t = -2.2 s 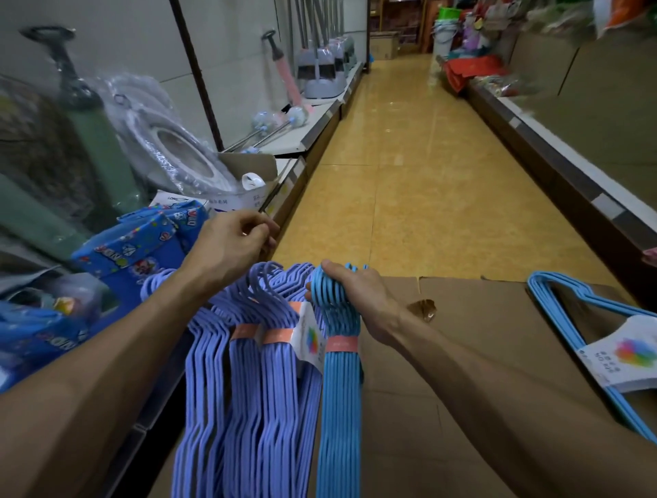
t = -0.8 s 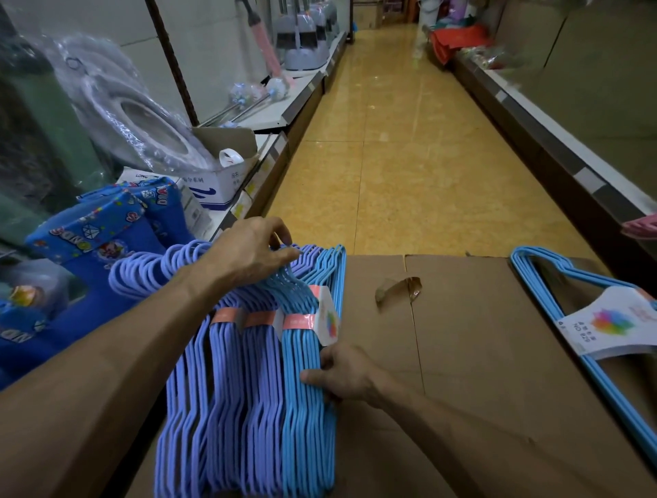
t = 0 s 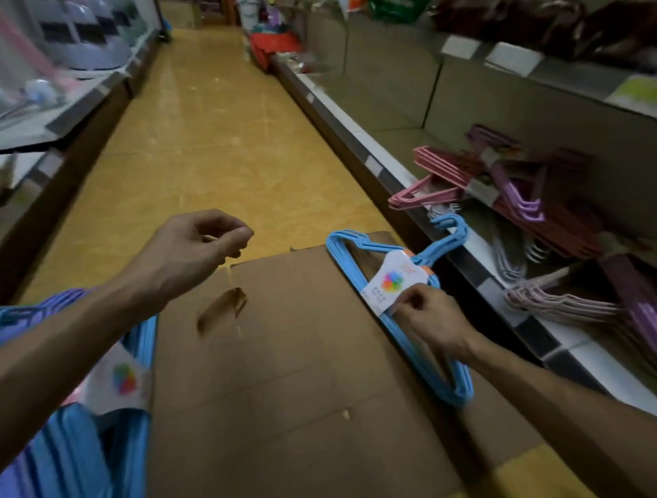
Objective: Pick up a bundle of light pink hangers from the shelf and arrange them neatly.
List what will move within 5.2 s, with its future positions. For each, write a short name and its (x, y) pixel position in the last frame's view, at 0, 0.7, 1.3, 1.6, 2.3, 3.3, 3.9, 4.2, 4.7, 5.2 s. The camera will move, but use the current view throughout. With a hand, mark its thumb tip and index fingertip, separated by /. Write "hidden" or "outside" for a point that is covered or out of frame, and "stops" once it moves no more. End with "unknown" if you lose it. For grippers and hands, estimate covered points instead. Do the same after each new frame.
blue hanger bundle: (395, 290) (399, 282) (333, 309) (247, 330) (198, 326) (145, 372) (125, 393) (130, 393) (155, 398) (155, 398)
left hand: (249, 226)/(253, 231) (287, 231)/(292, 236) (281, 248)/(287, 252) (301, 255)/(289, 234) (209, 223)/(218, 204) (98, 301)/(100, 228) (63, 330)/(72, 265) (69, 340)/(76, 275) (141, 212)/(143, 203) (304, 164)/(310, 157)
right hand: (398, 306)/(396, 307) (411, 313)/(419, 324) (366, 336)/(368, 347) (291, 356)/(299, 365) (171, 376)/(192, 359) (129, 441)/(136, 415) (92, 465)/(97, 434) (89, 471)/(107, 441) (174, 382)/(184, 382) (345, 310)/(338, 298)

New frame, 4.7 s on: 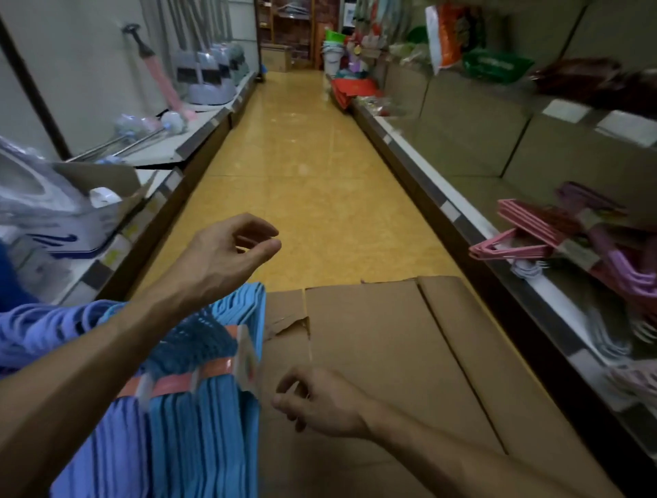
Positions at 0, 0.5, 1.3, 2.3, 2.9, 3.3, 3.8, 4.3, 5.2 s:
purple-pink hanger bundle: (601, 228) (601, 228) (601, 228) (604, 212) (480, 244) (391, 281) (349, 304) (356, 315) (278, 363)
left hand: (281, 240)/(280, 232) (424, 216)/(430, 211) (568, 217)/(572, 205) (576, 225)/(582, 219) (472, 205)/(474, 203) (422, 232)/(395, 225) (397, 239)/(375, 226) (385, 245)/(385, 235) (277, 298)/(276, 254)
right hand: (273, 393)/(276, 394) (443, 358)/(431, 344) (656, 259)/(638, 275) (625, 245)/(609, 254) (538, 283)/(529, 285) (455, 314)/(446, 311) (385, 360)/(394, 340) (345, 381)/(342, 346) (256, 415)/(260, 394)

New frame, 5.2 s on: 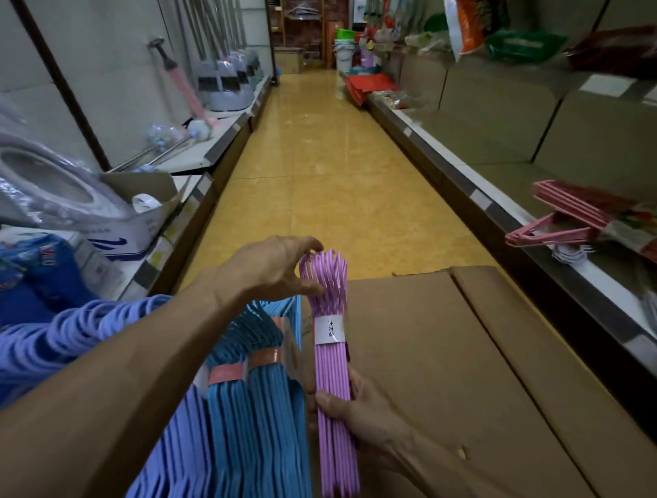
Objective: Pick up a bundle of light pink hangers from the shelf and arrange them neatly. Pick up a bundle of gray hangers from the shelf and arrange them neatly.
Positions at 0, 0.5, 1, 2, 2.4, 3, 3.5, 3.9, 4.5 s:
purple-pink hanger bundle: (331, 349) (315, 375) (309, 376) (304, 373) stops
purple-pink hanger bundle: outside outside outside outside outside outside outside outside (463, 239)
left hand: (325, 288)/(320, 246) (297, 313)/(289, 292) (303, 314)/(293, 289) (579, 237)/(581, 226) outside outside outside (651, 241)/(640, 229) (423, 137)/(418, 161)
right hand: (312, 399)/(312, 381) (308, 427)/(306, 402) (294, 436)/(297, 405) (590, 351)/(571, 342) outside outside outside outside (502, 322)/(532, 290)

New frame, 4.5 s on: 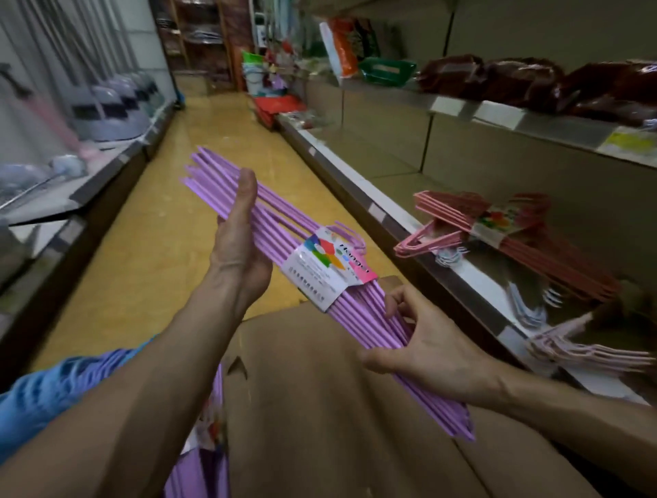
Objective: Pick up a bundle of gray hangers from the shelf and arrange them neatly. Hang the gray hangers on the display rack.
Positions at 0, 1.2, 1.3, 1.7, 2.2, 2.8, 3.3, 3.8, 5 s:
purple-pink hanger bundle: (326, 269) (288, 291) (303, 286) (305, 321) (264, 346) (241, 391) (222, 423) (218, 436) (313, 383)
left hand: (254, 171)/(270, 193) (216, 210)/(168, 202) (217, 219)/(167, 206) (242, 232)/(220, 218) (302, 260)/(280, 215) (254, 326)/(245, 273) (217, 368)/(217, 313) (198, 389)/(206, 329) (427, 215)/(431, 204)
right hand: (357, 360)/(385, 317) (317, 329)/(353, 341) (329, 322)/(353, 333) (322, 342)/(325, 356) (251, 360)/(271, 355) (235, 435)/(236, 407) (213, 468)/(216, 443) (223, 483)/(217, 465) (492, 273)/(489, 256)

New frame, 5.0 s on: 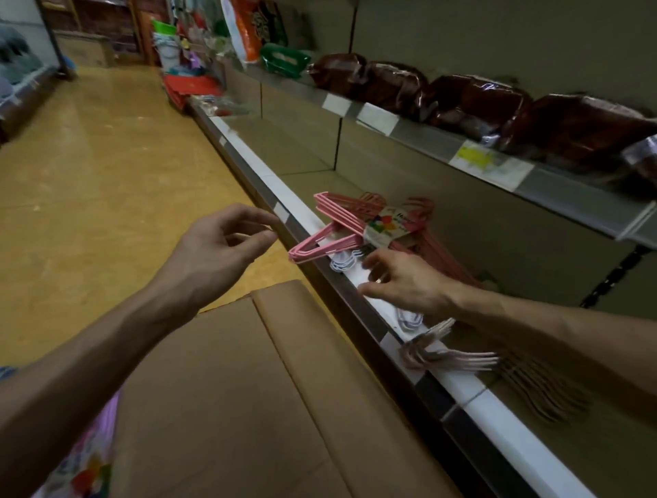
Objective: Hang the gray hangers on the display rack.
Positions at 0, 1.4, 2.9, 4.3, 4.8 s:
light pink hanger bundle: (388, 228) (325, 214) (150, 279) (118, 430) (100, 471)
left hand: (273, 229)/(279, 216) (307, 212)/(293, 234) (100, 197)/(93, 216) (78, 374)/(63, 332) (54, 440)/(50, 365)
right hand: (357, 286)/(360, 267) (365, 267)/(380, 236) (183, 319)/(206, 336) outside outside

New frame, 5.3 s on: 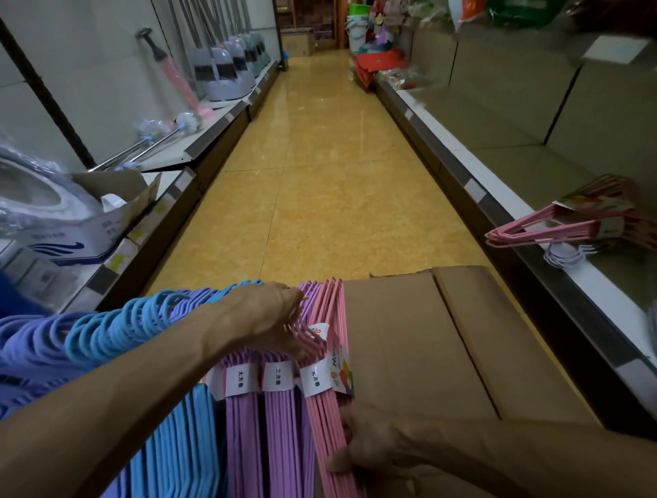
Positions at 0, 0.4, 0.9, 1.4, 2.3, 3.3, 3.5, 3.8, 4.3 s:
light pink hanger bundle: (585, 221) (585, 221) (585, 221) (601, 214) (618, 203) (447, 230) (405, 236) (365, 240) (395, 245)
left hand: (304, 354)/(296, 306) (369, 261)/(354, 240) (461, 203)/(468, 196) (486, 203)/(495, 192) (505, 214)/(515, 208) (455, 177)/(421, 152) (447, 171)/(412, 150) (407, 152)/(382, 146) (414, 160)/(406, 132)
right hand: (326, 461)/(316, 434) (395, 391)/(400, 394) (500, 268)/(492, 279) (515, 211)/(501, 226) (539, 231)/(543, 232) (500, 348)/(489, 316) (468, 358)/(464, 325) (426, 374)/(425, 334) (383, 321)/(376, 274)

